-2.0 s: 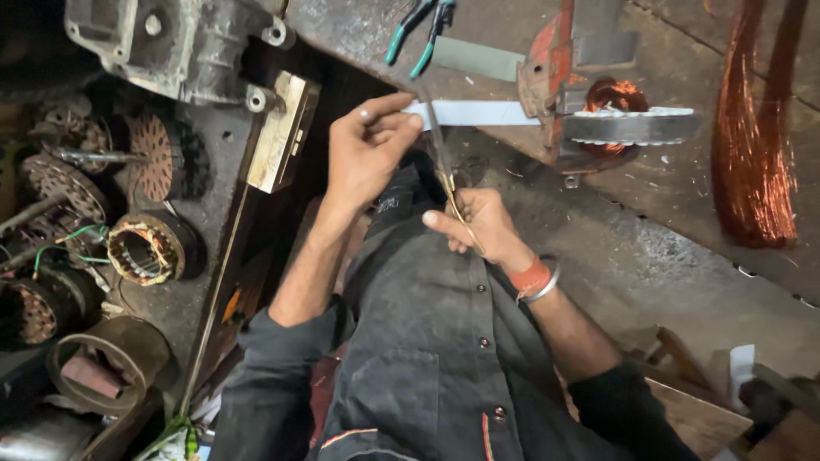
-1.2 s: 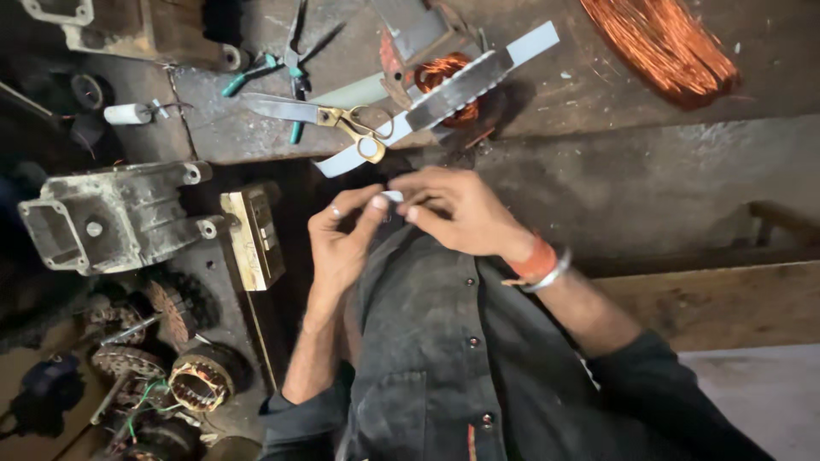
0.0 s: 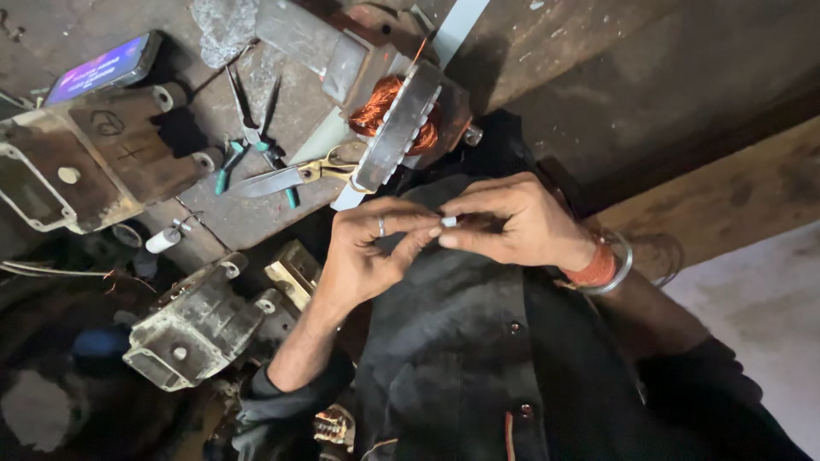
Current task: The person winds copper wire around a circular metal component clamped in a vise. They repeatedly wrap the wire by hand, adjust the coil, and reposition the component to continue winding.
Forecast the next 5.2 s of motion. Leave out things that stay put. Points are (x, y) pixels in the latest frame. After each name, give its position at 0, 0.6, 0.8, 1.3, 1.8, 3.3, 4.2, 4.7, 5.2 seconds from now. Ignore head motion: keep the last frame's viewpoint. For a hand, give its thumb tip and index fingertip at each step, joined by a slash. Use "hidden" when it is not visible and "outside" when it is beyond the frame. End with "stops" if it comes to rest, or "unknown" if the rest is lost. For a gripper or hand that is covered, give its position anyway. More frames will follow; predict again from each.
small white insulation paper piece: (448, 222) (422, 158) (423, 154) hidden hidden hidden hidden hidden hidden
left hand: (433, 232)/(438, 217) (410, 202)/(375, 140) (414, 192)/(391, 133) (395, 180)/(384, 138) (394, 171)/(389, 137) (383, 171)/(383, 142) (393, 182)/(384, 141) (396, 183)/(390, 134) (387, 181)/(372, 131)
right hand: (453, 232)/(451, 212) (427, 153)/(430, 140) (433, 157)/(435, 149) (420, 164)/(423, 154) (431, 158)/(434, 148) (430, 163)/(436, 157) (426, 158)/(431, 150) (424, 159)/(431, 154) (431, 170)/(435, 153)

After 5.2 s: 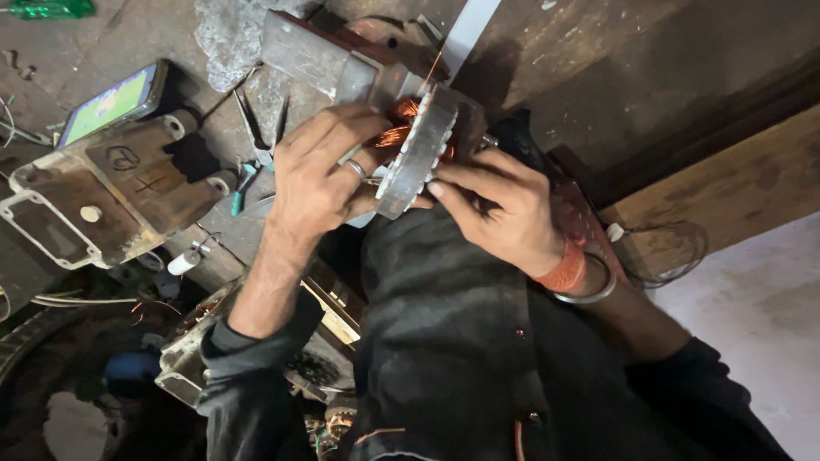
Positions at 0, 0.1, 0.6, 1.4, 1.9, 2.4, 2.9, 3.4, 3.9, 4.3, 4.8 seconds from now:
left hand: (394, 195)/(376, 148) (398, 190)/(367, 153) (391, 193)/(364, 159) (374, 157)/(367, 151) (386, 155)/(372, 158) (385, 145)/(379, 145) (388, 137)/(375, 143) (381, 148)/(374, 148) (389, 142)/(376, 147) (364, 162)/(400, 138) (361, 125)/(366, 81)
right hand: (436, 182)/(439, 166) (439, 180)/(439, 166) (430, 180)/(431, 170) (430, 182)/(426, 166) (433, 182)/(427, 170) (439, 169)/(439, 157) (435, 161)/(440, 152) (414, 179)/(425, 175) (416, 183)/(437, 168) (432, 153)/(456, 132) (439, 216)/(440, 187)

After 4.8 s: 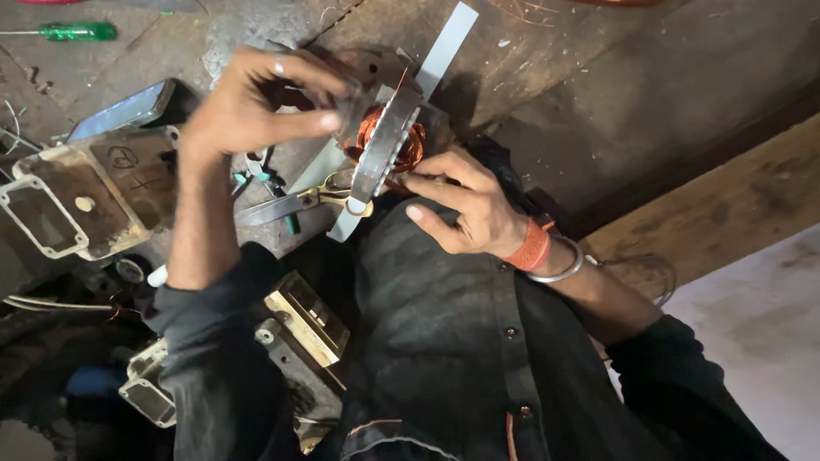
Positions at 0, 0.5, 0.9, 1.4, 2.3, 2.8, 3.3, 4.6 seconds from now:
left hand: (346, 124)/(351, 90) (377, 127)/(380, 101) (381, 131)/(384, 113) (376, 121)/(374, 113) (395, 153)/(397, 142) (373, 151)/(395, 128) (361, 149)/(387, 131) (387, 164)/(400, 146)
right hand: (414, 208)/(413, 180) (413, 153)/(430, 148) (420, 143)/(423, 164) (422, 154)/(428, 177) (426, 142)/(434, 138) (430, 153)/(423, 146) (450, 147)/(434, 137) (426, 157)/(425, 148)

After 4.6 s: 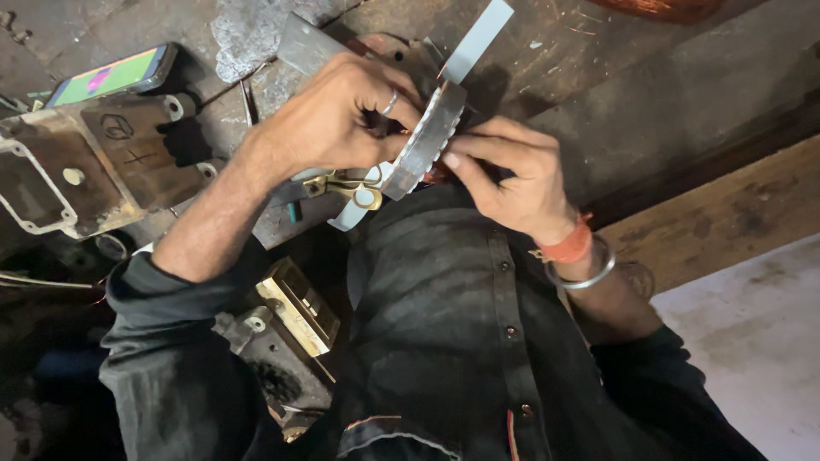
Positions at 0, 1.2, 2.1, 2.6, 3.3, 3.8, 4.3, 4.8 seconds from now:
left hand: (410, 152)/(427, 134) (412, 125)/(416, 112) (399, 157)/(414, 149) (386, 147)/(401, 130) (390, 145)/(398, 130) (393, 136)/(401, 119) (388, 132)/(389, 116) (395, 128)/(395, 104)
right hand: (452, 150)/(453, 139) (476, 128)/(480, 109) (434, 166)/(435, 147) (458, 151)/(447, 137) (456, 148)/(450, 138) (451, 135)/(455, 121) (432, 135)/(442, 90) (426, 135)/(431, 91)

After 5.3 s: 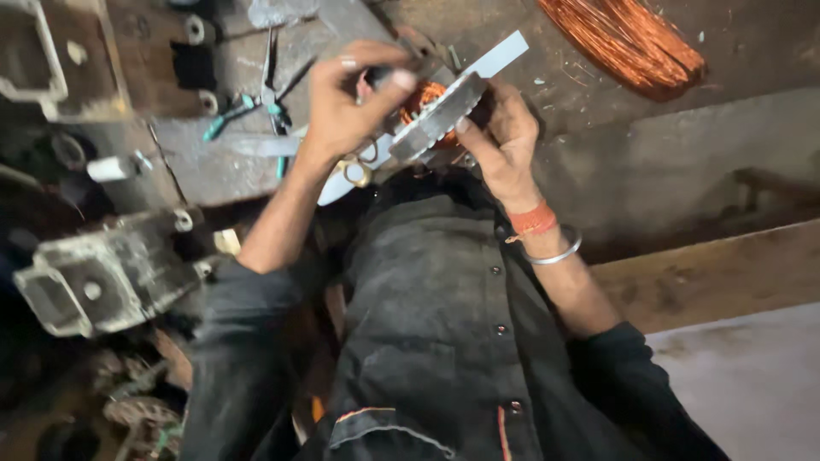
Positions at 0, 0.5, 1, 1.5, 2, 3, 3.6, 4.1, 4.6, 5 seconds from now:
brass-handled scissors: (301, 146) (301, 146) (315, 193) (408, 269) (380, 259) (341, 203) (326, 190) stops
long white insulation paper strip: (416, 124) (402, 146) (332, 205) (371, 187) (373, 178) (395, 156) stops
small white insulation paper piece: hidden hidden hidden hidden hidden (282, 268) (383, 282) (405, 295) (421, 273) (453, 155)
left hand: (403, 85)/(399, 69) (314, 225)/(314, 209) (275, 278)/(276, 263) (280, 271)/(282, 245) (290, 252)/(298, 228) (282, 276)/(276, 262) (377, 288)/(379, 272) (399, 298)/(406, 284) (406, 285)/(411, 275) (391, 126)/(359, 96)
right hand: (464, 122)/(477, 84) (362, 253)/(348, 246) (336, 248)/(339, 228) (407, 344)/(421, 326) (373, 327)/(389, 312) (350, 235)/(371, 218) (388, 287)/(380, 279) (414, 295)/(405, 296) (434, 267)/(428, 258) (459, 164)/(466, 156)

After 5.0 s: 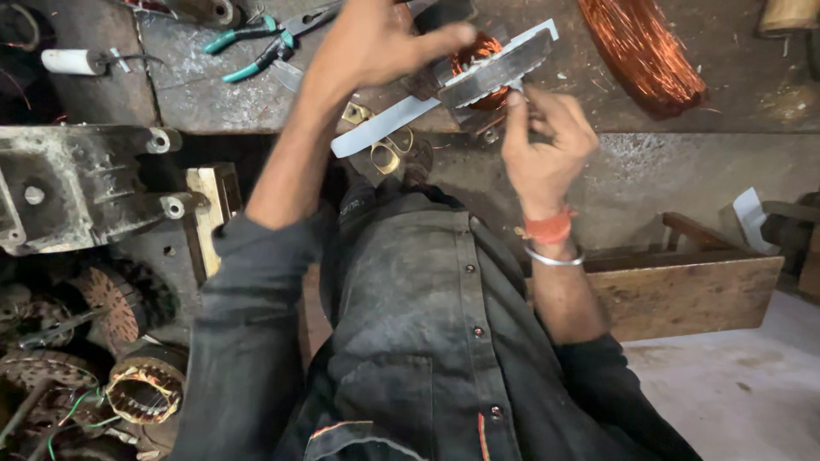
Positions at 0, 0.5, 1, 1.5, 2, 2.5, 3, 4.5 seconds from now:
left hand: (471, 34)/outside (493, 54)/(527, 29) (504, 59)/(532, 21) (503, 61)/(534, 28) (501, 53)/(530, 30) (497, 53)/(522, 32) (496, 39)/(517, 18) (482, 42)/(509, 9)
right hand: (519, 95)/(528, 86) (515, 77)/(518, 74) (517, 84)/(520, 76) (517, 85)/(523, 84) (513, 88)/(522, 95) (508, 88)/(520, 85) (514, 80)/(517, 70) (501, 62)/(510, 32)

